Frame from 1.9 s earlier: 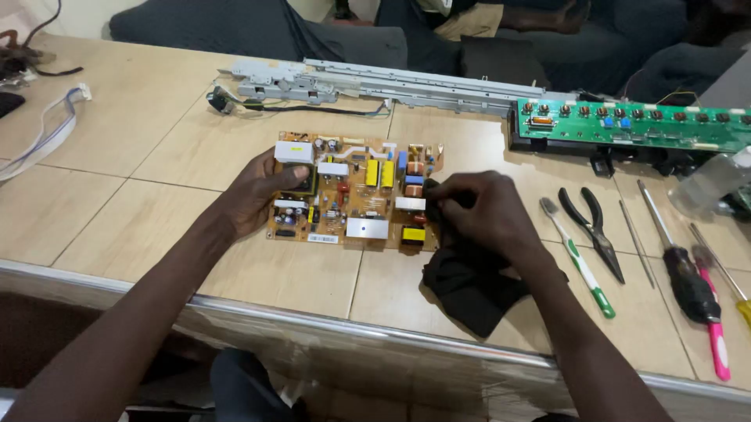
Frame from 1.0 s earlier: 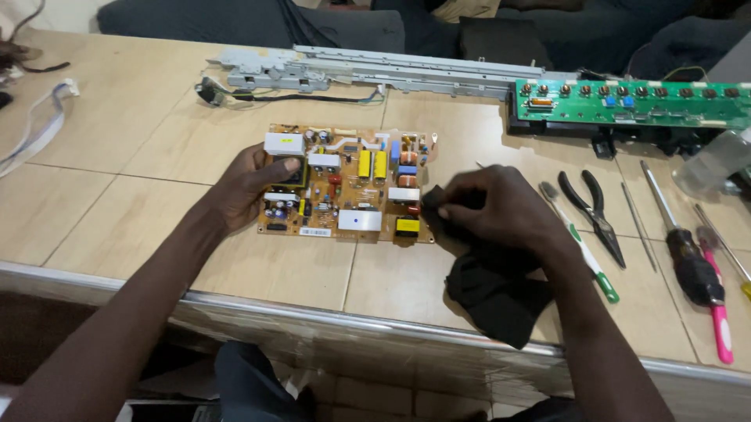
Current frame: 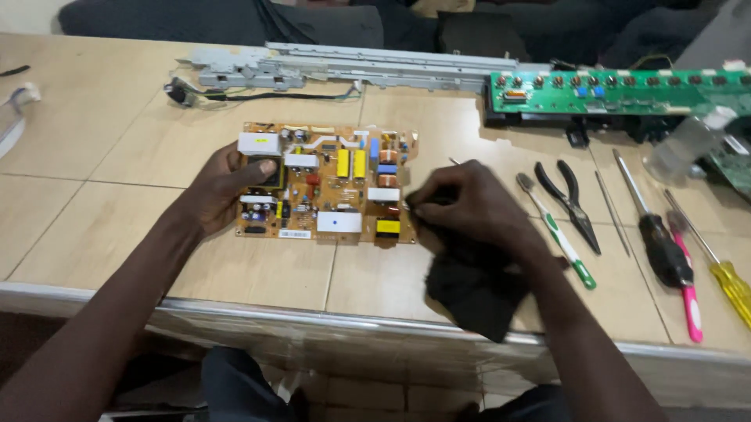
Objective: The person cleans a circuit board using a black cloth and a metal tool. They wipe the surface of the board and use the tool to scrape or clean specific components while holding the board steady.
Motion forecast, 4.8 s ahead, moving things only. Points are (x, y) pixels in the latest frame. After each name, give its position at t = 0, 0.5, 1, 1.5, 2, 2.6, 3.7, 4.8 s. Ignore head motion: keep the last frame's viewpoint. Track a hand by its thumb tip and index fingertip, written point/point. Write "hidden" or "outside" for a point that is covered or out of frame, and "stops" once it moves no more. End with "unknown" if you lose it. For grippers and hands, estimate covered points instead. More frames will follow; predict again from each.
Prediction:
black cloth: (473, 275) (453, 252) (451, 251) (453, 230) (460, 222) (461, 224) (459, 227) (458, 231)
right hand: (416, 212)/(415, 202) (415, 154)/(417, 142) (418, 154)/(422, 146) (415, 136)/(408, 132) (415, 148)/(418, 150) (442, 143)/(440, 122) (425, 155)/(411, 147) (410, 153)/(405, 145)

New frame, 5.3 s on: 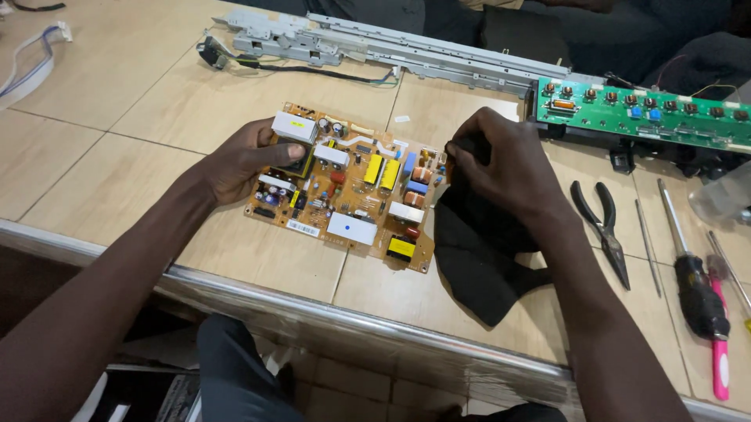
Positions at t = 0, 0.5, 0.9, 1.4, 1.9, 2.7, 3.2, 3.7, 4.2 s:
black cloth: (483, 240) (484, 244) (484, 245) (485, 248) (477, 253) (502, 286) (526, 295) (520, 308) (513, 299)
left hand: (306, 154)/(319, 130) (306, 156)/(322, 134) (307, 160)/(322, 134) (304, 154)/(321, 130) (297, 156)/(312, 130) (295, 152)/(293, 139) (299, 153)/(310, 130) (299, 149)/(310, 137) (298, 166)/(305, 163)
right hand: (452, 153)/(455, 137) (455, 163)/(454, 148) (458, 167)/(449, 159) (453, 166)/(455, 149) (460, 171)/(465, 157) (445, 261)/(443, 250) (421, 267)/(411, 253) (411, 259)/(413, 254) (404, 243)/(422, 243)

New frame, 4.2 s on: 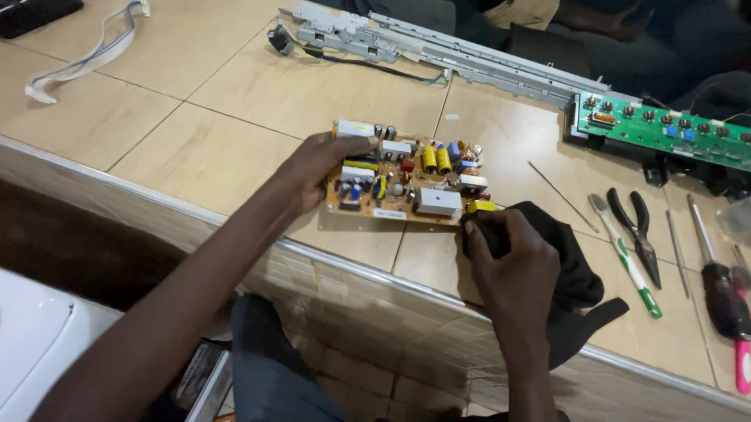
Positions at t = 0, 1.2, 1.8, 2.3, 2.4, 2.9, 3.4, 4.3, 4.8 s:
orange-brown circuit board: (408, 175) (425, 207) (427, 199) (435, 197) (438, 199) (444, 199) (436, 203) (457, 198) (457, 197)
black cloth: (569, 279) (541, 293) (454, 326) (449, 312) (442, 310) (463, 307) (463, 316) (486, 331) (481, 331)
left hand: (376, 146)/(375, 146) (396, 209)/(383, 182) (405, 220)/(399, 196) (412, 230)/(405, 201) (416, 233)/(409, 206) (420, 236)/(414, 211) (410, 231)/(403, 208) (420, 190)/(401, 186) (407, 191)/(363, 189)
right hand: (468, 223)/(483, 225) (454, 260)/(458, 248) (464, 282)/(458, 273) (477, 260)/(475, 242) (467, 250)/(466, 233) (468, 259)/(471, 241) (497, 266)/(494, 255) (515, 285)/(518, 272) (512, 294)/(516, 280)

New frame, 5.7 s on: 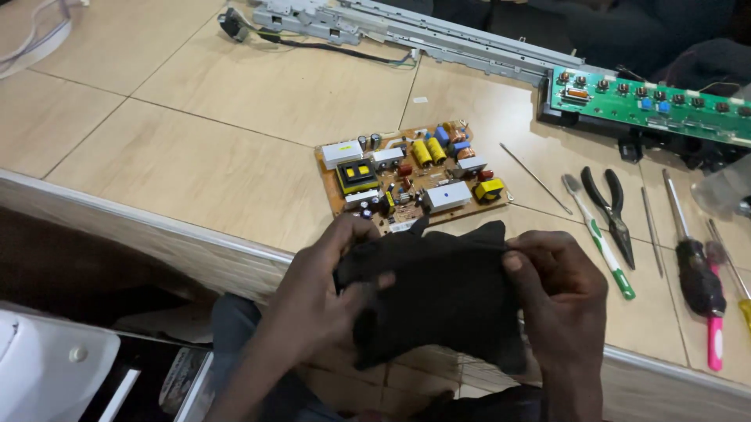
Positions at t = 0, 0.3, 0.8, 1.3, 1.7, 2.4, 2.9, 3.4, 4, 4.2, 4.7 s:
black cloth: (437, 293) (437, 321) (408, 311) (383, 304) (374, 279) (363, 240) (425, 302) (387, 269) (433, 332) (434, 313) (445, 259)
thin metal rod tool: (536, 178) (536, 178) (529, 183) (517, 216) (504, 254) hidden hidden (483, 226) (523, 278) (513, 245) (480, 172)
left hand: (386, 277)/(378, 245) (457, 302)/(444, 244) (419, 262)/(413, 250) (411, 235)/(416, 224) (432, 190)/(419, 181) (439, 254)/(441, 251) (431, 260)/(435, 236) (413, 200)/(409, 191) (404, 261)/(433, 271) (421, 233)/(432, 233) (416, 135)/(428, 123)
right hand: (510, 255)/(514, 248) (466, 294)/(467, 278) (548, 206)/(540, 197) (586, 240)/(579, 245) (533, 260)/(530, 275) (452, 268)/(456, 227) (466, 289)/(460, 276) (473, 237)/(503, 201) (477, 270)/(466, 274) (454, 239)/(468, 240) (420, 194)/(432, 186)

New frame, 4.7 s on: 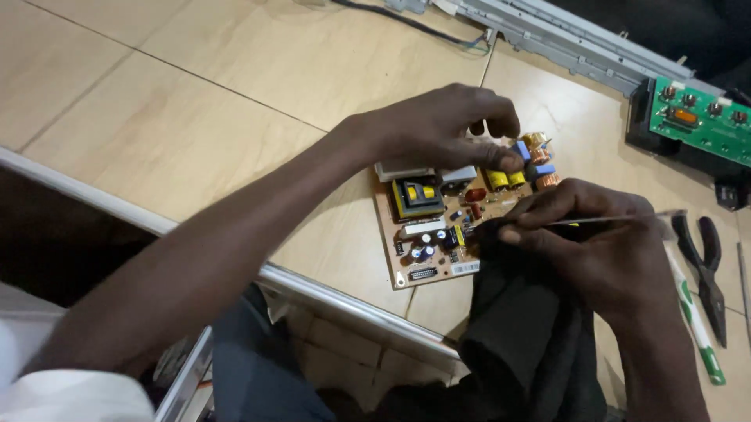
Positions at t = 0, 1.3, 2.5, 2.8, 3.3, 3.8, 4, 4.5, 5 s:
thin metal rod tool: (584, 220) (583, 200) (578, 194) (578, 194) (581, 194) (579, 202) stops
left hand: (500, 153)/(516, 137) (492, 202)/(510, 158) stops

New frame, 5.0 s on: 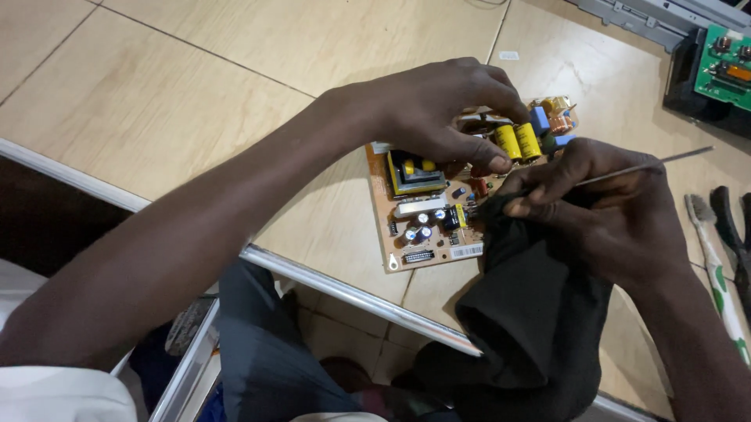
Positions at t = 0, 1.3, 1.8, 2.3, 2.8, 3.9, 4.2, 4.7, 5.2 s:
orange-brown circuit board: (467, 186) (552, 195) (552, 195) (552, 195) (552, 195) (484, 177) (480, 184) (484, 173) (484, 164)
black cloth: (530, 311) (563, 274) (570, 304) (582, 307) (584, 317) (536, 305) (537, 301) (534, 305) (527, 302)
thin metal rod tool: (610, 175) (707, 136) (744, 168) outside outside (657, 197) (637, 203) (639, 221) (633, 223)
left hand: (506, 171)/(528, 124) (559, 155)/(571, 129) (563, 138)/(559, 133) (612, 161)/(578, 179) (677, 155)/(660, 138) (516, 157)/(497, 93) (479, 183)/(464, 115) (507, 190)/(502, 85) (507, 177)/(501, 88)
right hand: (515, 211)/(540, 207) (636, 140)/(652, 142) (632, 162)/(667, 171) (661, 136)/(724, 142) (704, 155)/(748, 145) (548, 210)/(581, 206) (542, 213)/(570, 217) (552, 235)/(568, 232) (523, 232)/(556, 239)

